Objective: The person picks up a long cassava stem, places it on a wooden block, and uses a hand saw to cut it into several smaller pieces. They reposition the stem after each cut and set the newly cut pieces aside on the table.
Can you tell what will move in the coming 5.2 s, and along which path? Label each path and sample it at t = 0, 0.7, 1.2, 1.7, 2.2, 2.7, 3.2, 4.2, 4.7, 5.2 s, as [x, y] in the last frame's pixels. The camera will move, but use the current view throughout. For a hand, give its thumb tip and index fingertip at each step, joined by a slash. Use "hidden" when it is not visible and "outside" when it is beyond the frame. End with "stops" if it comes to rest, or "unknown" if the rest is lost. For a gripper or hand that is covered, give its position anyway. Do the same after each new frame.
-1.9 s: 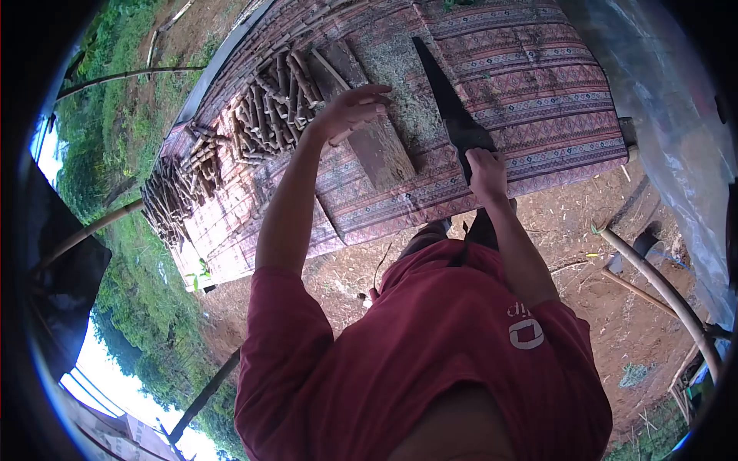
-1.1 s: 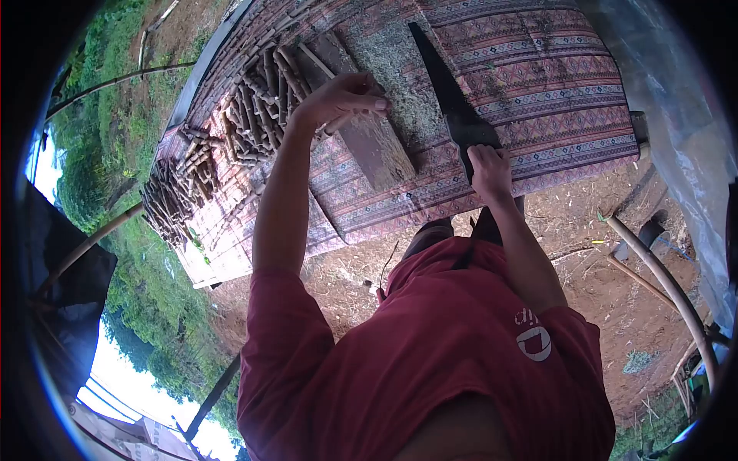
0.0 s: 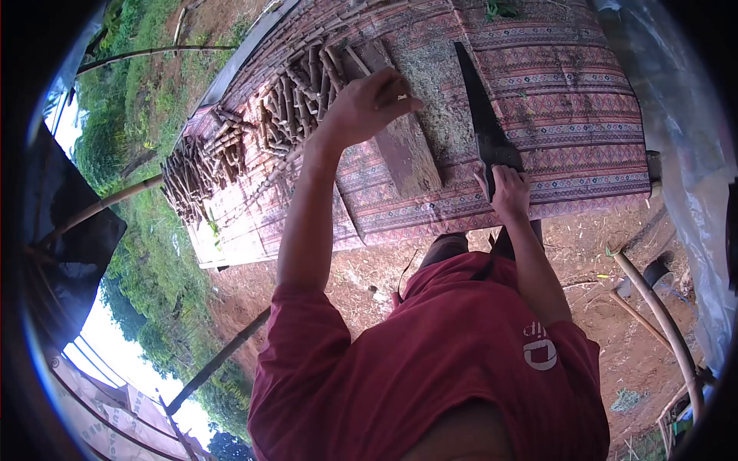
black hand saw: [485, 121] [504, 171] [504, 171] [504, 171] [504, 171] [504, 171] [504, 171] [475, 132] [477, 135] [494, 147]
long cassava stem: [286, 164] [271, 304] [300, 353] [306, 348] [329, 340] [351, 328] [362, 208] [325, 178] [314, 180] [321, 164]
left hand: [413, 101]/[398, 93] [372, 230]/[359, 256] [368, 291]/[359, 315] [376, 282]/[364, 310] [415, 262]/[392, 286] [477, 234]/[434, 255] [500, 157]/[461, 122] [380, 153]/[383, 139] [412, 140]/[403, 115] [420, 111]/[420, 98]
right hand: [489, 177]/[494, 167] [440, 209]/[437, 179] [393, 349]/[370, 332] [389, 326]/[379, 318] [430, 309]/[421, 302] [496, 259]/[476, 258] [508, 134]/[499, 127] [482, 165]/[491, 156] [483, 176]/[497, 163] [499, 194]/[508, 186]

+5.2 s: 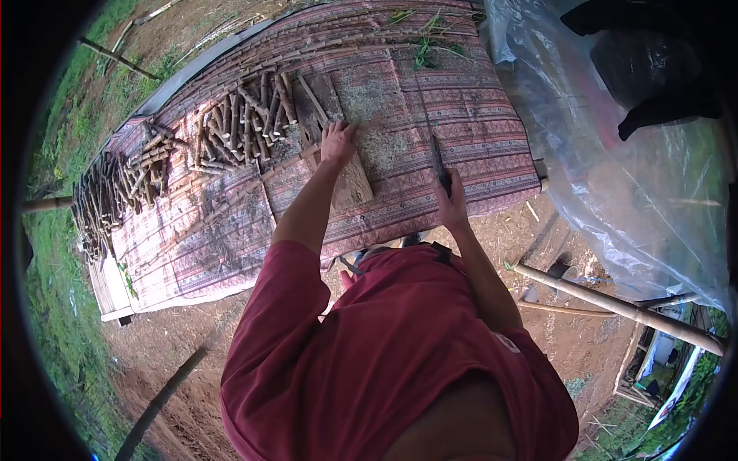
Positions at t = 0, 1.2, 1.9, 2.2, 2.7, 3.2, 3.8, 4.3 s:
black hand saw: [435, 141] [410, 143] [404, 148] [403, 150] [397, 145] [398, 144] [405, 168] [406, 169]
long cassava stem: [259, 179] [266, 175] [269, 169] stops
left hand: [357, 133]/[357, 124] [368, 128]/[364, 123] [369, 122]/[360, 123] stops
right hand: [434, 182]/[439, 177] [425, 184]/[428, 182] [416, 190]/[422, 190] [411, 194]/[417, 198] [404, 188]/[411, 198] [404, 186]/[410, 196] [411, 207]/[417, 216] [410, 211]/[415, 219]

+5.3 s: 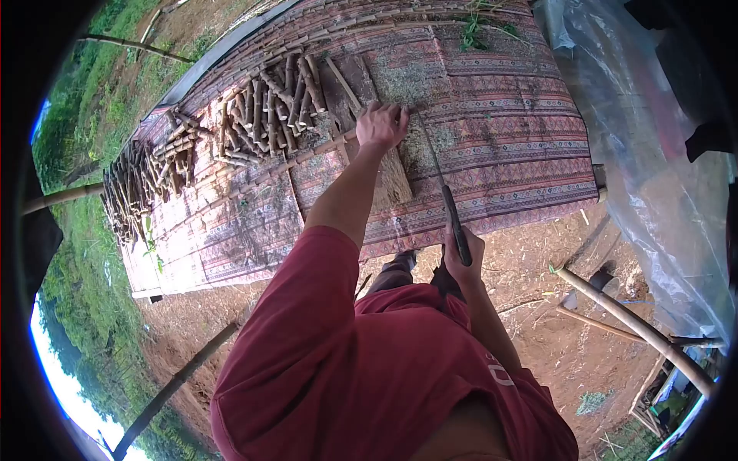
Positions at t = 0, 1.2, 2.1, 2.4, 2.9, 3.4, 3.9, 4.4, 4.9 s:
black hand saw: [443, 182] [429, 154] [438, 184] [429, 156] [428, 154] [428, 148] [427, 140] [471, 155] [476, 129]
long cassava stem: [288, 165] [289, 164] [289, 163] [290, 160] [289, 158] [288, 157] [288, 157] [265, 161] [269, 165]
left hand: [405, 109]/[397, 115] [402, 109]/[393, 118] [403, 110]/[394, 118] [401, 108]/[393, 116] [401, 108]/[393, 117] [402, 108]/[394, 116] [402, 108]/[395, 113] [391, 111]/[381, 107] [390, 125]/[395, 118]
right hand: [447, 229]/[451, 239] [432, 194]/[438, 206] [440, 226]/[445, 238] [434, 202]/[439, 211] [432, 197]/[438, 210] [431, 187]/[436, 201] [433, 180]/[439, 195] [467, 202]/[472, 207] [445, 179]/[474, 163]

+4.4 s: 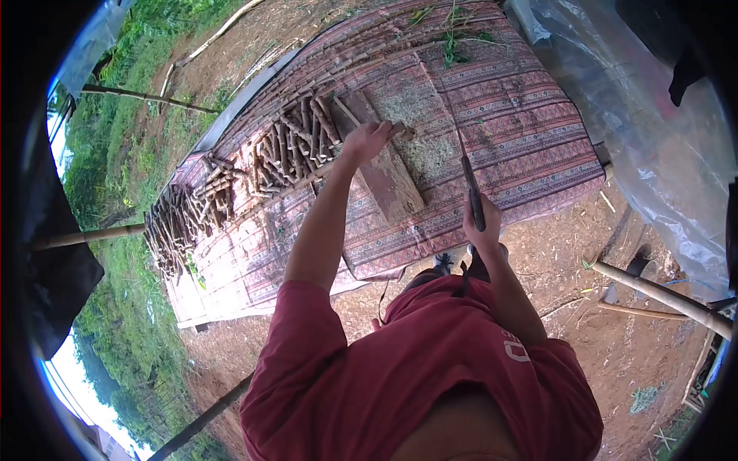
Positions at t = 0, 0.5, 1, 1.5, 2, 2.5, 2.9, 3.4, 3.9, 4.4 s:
black hand saw: [464, 157] [470, 134] stops
long cassava stem: [293, 188] [296, 189] [300, 189] [320, 195] [321, 193] [306, 201] [312, 205] [302, 197] [312, 188] [309, 179]
short cassava stem piece: [407, 131] [407, 131] [432, 140] [486, 134] [481, 139] [395, 53] hidden hidden hidden hidden
left hand: [390, 133]/[382, 131] [390, 145]/[393, 138] [391, 152]/[394, 146] [404, 145]/[400, 143] [415, 166]/[406, 150] [409, 168]/[399, 156] [402, 156]/[398, 159] [384, 168]/[379, 167] [379, 141]/[374, 161] [364, 173]/[354, 155]
right hand: [465, 197]/[472, 202] [449, 184]/[473, 165] [423, 149]/[427, 144] [470, 147]/[485, 134] [468, 153]/[484, 136] [424, 98]/[432, 61] [439, 180]/[447, 158] [418, 167]/[422, 149] [397, 166]/[407, 161] [440, 138]/[437, 133]

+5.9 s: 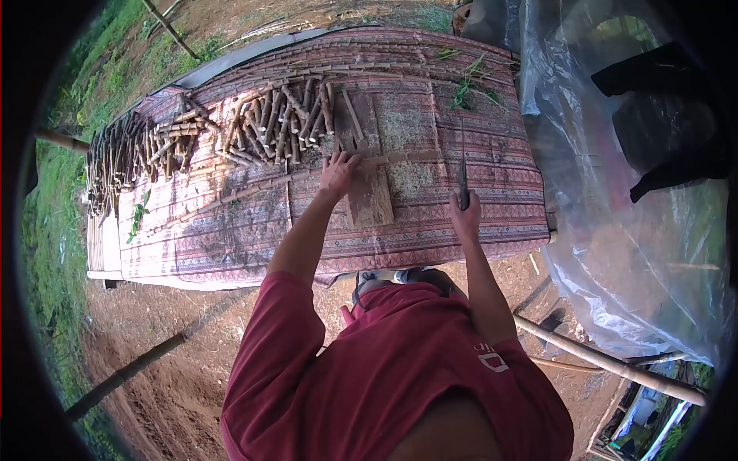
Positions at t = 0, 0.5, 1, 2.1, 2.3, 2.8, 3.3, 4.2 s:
black hand saw: [464, 171] [468, 166] [455, 178] [426, 190] [426, 189] [424, 201] [425, 205] [424, 215]
long cassava stem: [283, 180] [286, 175] [290, 172] stops
left hand: [355, 170]/[358, 156] [364, 162]/[366, 145] [393, 157]/[397, 145] [391, 146]/[383, 148] stops
right hand: [451, 194]/[460, 199] [470, 193]/[464, 203] [458, 210]/[451, 220] [426, 226]/[431, 238] [427, 225]/[430, 238] [423, 238]/[427, 250] [425, 239]/[427, 250] [423, 247]/[425, 258]

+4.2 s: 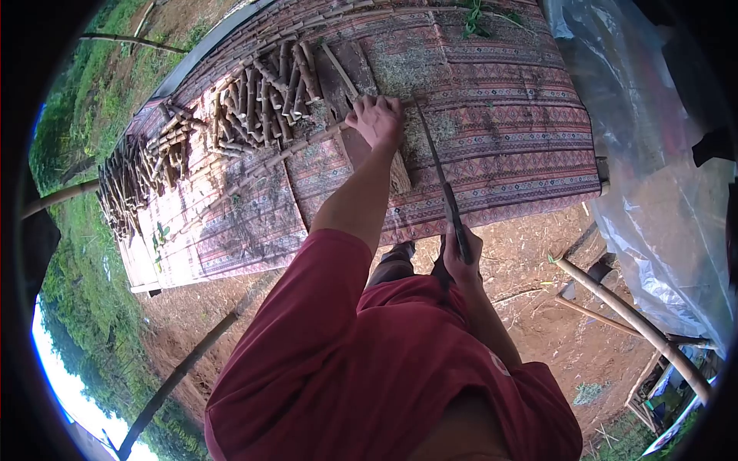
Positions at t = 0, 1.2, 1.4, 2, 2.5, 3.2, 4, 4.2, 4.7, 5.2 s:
black hand saw: [444, 182] [432, 139] [430, 145] [440, 180] [437, 170] [436, 171] [427, 137] [436, 169] [428, 147] [438, 142]
left hand: [390, 101]/[385, 106] [389, 104]/[384, 110] [388, 101]/[383, 106] [388, 103]/[383, 110] [388, 103]/[383, 109] [387, 102]/[382, 108] [382, 93]/[380, 101] [377, 88]/[374, 97] [384, 97]/[381, 106] [392, 86]/[387, 91]
right hand: [446, 223]/[450, 235] [436, 179]/[438, 190] [437, 192]/[442, 204] [442, 224]/[447, 237] [439, 217]/[446, 230] [441, 214]/[443, 227] [429, 183]/[434, 192] [439, 215]/[444, 226] [431, 196]/[435, 205] [439, 193]/[445, 206]

